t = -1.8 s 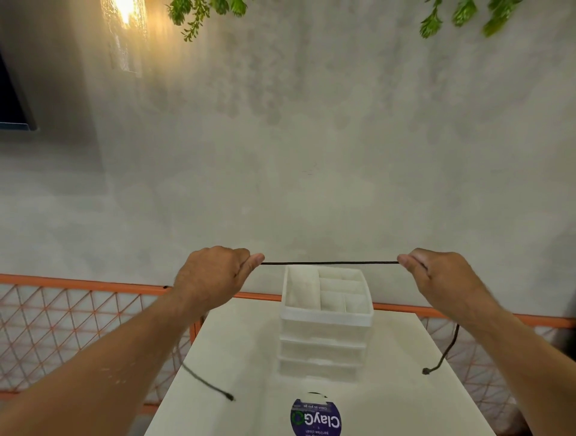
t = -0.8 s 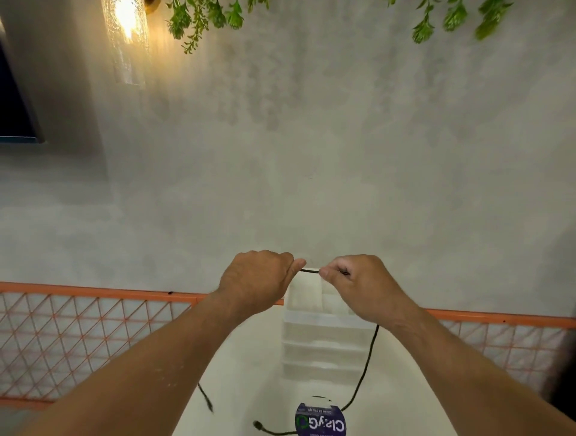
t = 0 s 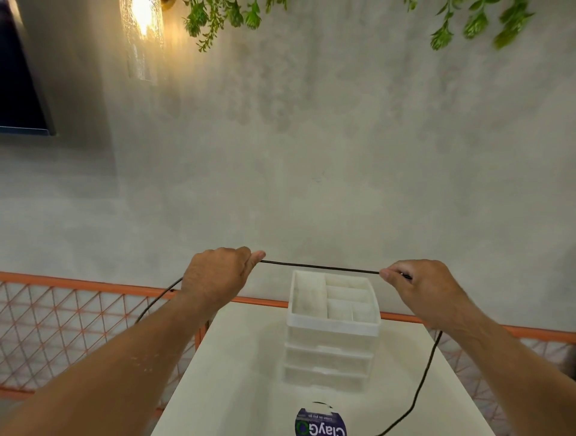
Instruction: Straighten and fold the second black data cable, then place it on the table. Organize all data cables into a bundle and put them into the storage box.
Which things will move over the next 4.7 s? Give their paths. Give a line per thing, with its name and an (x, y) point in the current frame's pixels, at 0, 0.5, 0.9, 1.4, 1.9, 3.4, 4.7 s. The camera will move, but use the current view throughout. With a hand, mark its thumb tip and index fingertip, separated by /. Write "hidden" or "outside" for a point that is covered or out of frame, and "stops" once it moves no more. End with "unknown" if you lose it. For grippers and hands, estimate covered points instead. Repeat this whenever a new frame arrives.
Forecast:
long black data cable: (322, 267) (334, 280) (330, 341) (312, 297) (308, 294) outside outside
left hand: (261, 250)/(237, 267) (262, 252)/(238, 275) (326, 264)/(305, 278) (285, 283)/(266, 291) (259, 279)/(241, 284) outside outside
right hand: (383, 269)/(386, 287) (402, 298)/(401, 314) (335, 299)/(327, 293) (342, 294)/(358, 318) (355, 294)/(374, 317) outside outside

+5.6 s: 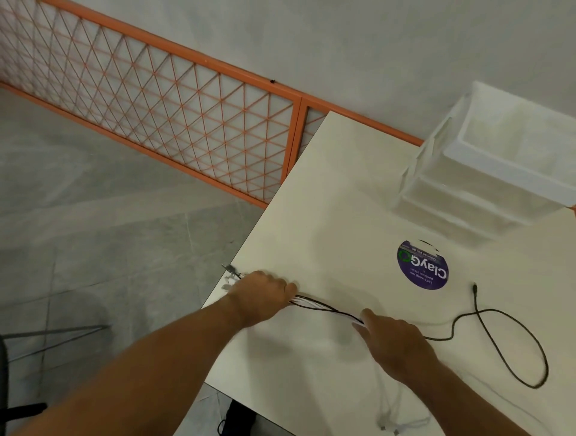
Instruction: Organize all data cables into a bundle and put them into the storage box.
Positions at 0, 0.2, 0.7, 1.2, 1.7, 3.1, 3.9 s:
long black data cable: (453, 328) (453, 328) (469, 335) (460, 329) (482, 320) (431, 230) (446, 237)
bundle of white and black cables: (324, 307) (328, 312) (344, 317) (333, 300) (358, 295) (424, 258) (439, 260)
left hand: (286, 293)/(285, 288) (277, 303)/(278, 293) (273, 310)/(276, 291) (314, 287)/(308, 275) (304, 280)/(306, 271) (383, 204)/(383, 199) (363, 188)/(378, 191)
right hand: (353, 321)/(363, 324) (363, 333)/(383, 342) (387, 352)/(406, 355) (337, 306)/(342, 302) (375, 311)/(381, 311) (435, 239)/(426, 251) (459, 234)/(442, 249)

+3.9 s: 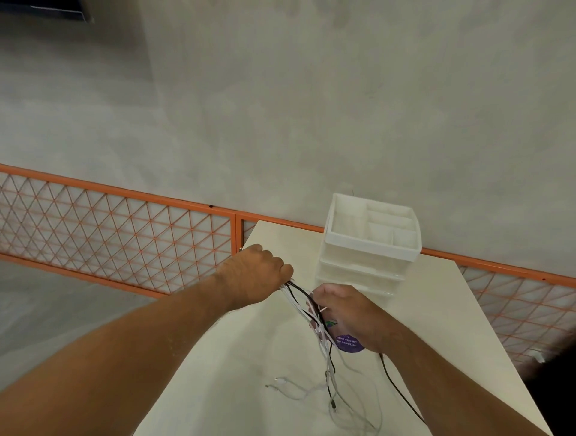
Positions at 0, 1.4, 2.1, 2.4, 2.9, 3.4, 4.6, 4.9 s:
long black data cable: (311, 301) (314, 307) (327, 335) (349, 354) (331, 335) (386, 388) (404, 354) (420, 359)
bundle of white and black cables: (315, 319) (315, 325) (319, 325) (320, 319) (321, 317) (317, 295) (343, 286) (359, 259)
left hand: (255, 278)/(263, 279) (274, 277)/(278, 272) (280, 277)/(280, 272) (281, 279)/(283, 275) (281, 280)/(280, 274) (305, 270)/(297, 265) (310, 245)/(308, 249) (333, 235)/(326, 242)
right hand: (313, 297)/(308, 310) (310, 311)/(299, 311) (318, 304)/(312, 311) (310, 279)/(309, 296) (316, 285)/(312, 299) (305, 299)/(319, 312) (333, 300)/(356, 251) (366, 264)/(356, 246)

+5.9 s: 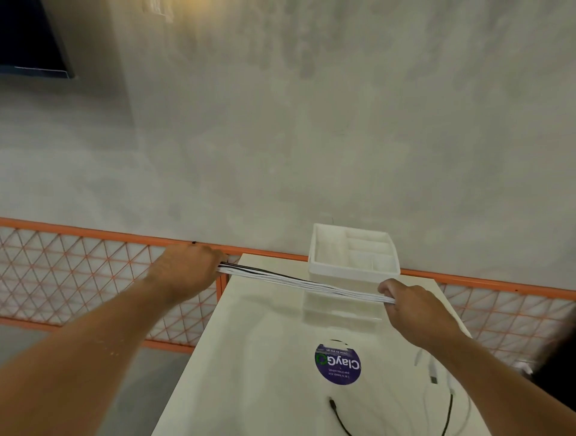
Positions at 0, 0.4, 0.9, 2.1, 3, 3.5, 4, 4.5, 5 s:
long black data cable: (449, 409) (482, 407) (398, 372) hidden (399, 391) (393, 374) (443, 366) (399, 378) (377, 361)
bundle of white and black cables: (304, 284) (320, 290) (322, 321) (326, 293) (328, 269) (318, 270) (316, 276) (316, 314) (330, 271)
left hand: (225, 256)/(217, 264) (229, 250)/(222, 253) (278, 267)/(281, 274) (294, 266)/(294, 272) (302, 260)/(297, 264) (268, 258)/(259, 260) (231, 254)/(223, 260) (275, 274)/(279, 276) (297, 254)/(292, 256)
right hand: (385, 295)/(379, 288) (427, 314)/(417, 318) (325, 344)/(341, 276) (321, 292)/(332, 274) (345, 274)/(337, 276) (369, 276)/(359, 280) (401, 289)/(392, 295) (323, 348)/(343, 291) (350, 281)/(344, 263)

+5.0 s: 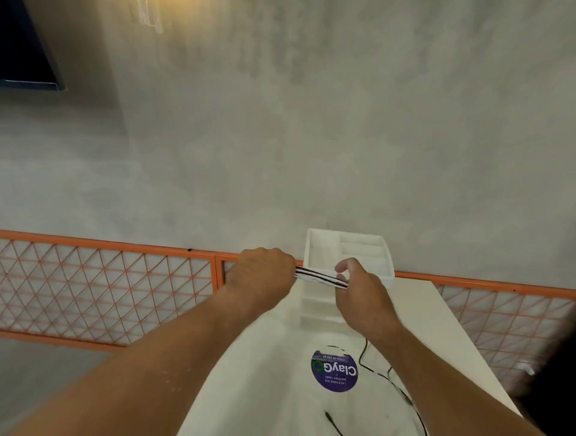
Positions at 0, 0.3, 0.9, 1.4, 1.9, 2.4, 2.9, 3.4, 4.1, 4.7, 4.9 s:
long black data cable: (369, 369) (412, 369) (399, 377) (366, 366) (378, 353) (373, 350) (388, 351) (342, 268) (344, 276) (310, 317) (289, 323)
bundle of white and black cables: (320, 278) (306, 275) (288, 281) (305, 282) (311, 270) (303, 264) (299, 265) (254, 263) (209, 255) (295, 242) (303, 244)
left hand: (286, 262)/(282, 264) (241, 254)/(235, 260) (217, 297)/(209, 305) (315, 286)/(312, 298) (286, 266)/(270, 281) (266, 262)/(254, 279) (255, 260)/(247, 276) (222, 255)/(211, 275) (193, 256)/(187, 277) (276, 240)/(271, 257) (286, 238)/(279, 255)
right hand: (341, 287)/(335, 269) (366, 287)/(358, 274) (367, 265)/(356, 251) (320, 275)/(313, 260) (344, 266)/(335, 256) (341, 261)/(332, 252) (346, 266)/(336, 266) (377, 272)/(373, 278) (422, 280)/(421, 291) (319, 327)/(336, 272) (316, 307)/(339, 245)

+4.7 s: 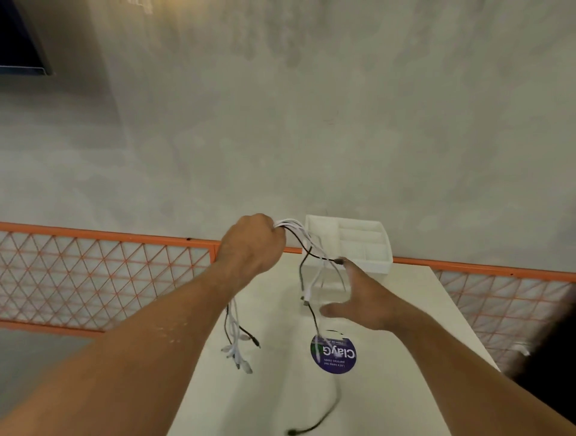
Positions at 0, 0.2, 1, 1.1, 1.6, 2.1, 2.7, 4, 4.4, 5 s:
long black data cable: (308, 301) (288, 308) (366, 328) (379, 331) (403, 331) (392, 322) (346, 228) (291, 237) (291, 237) (328, 235)
bundle of white and black cables: (292, 227) (300, 229) (314, 232) (315, 235) (316, 245) (333, 234) (280, 221) (201, 256) (231, 269) (277, 289)
left hand: (273, 225)/(268, 242) (284, 224)/(276, 240) (286, 218)/(278, 234) (282, 221)/(273, 238) (313, 254)/(310, 253) (324, 230)/(312, 241) (268, 211)/(259, 234) unknown
right hand: (318, 311)/(334, 257) (314, 291)/(337, 230) (333, 245)/(326, 249) (341, 248)/(334, 253) (332, 241)/(330, 246) (351, 234)/(346, 234) (370, 232)/(360, 233) (390, 271)/(384, 264) (417, 285)/(410, 285) (329, 249)/(321, 261)

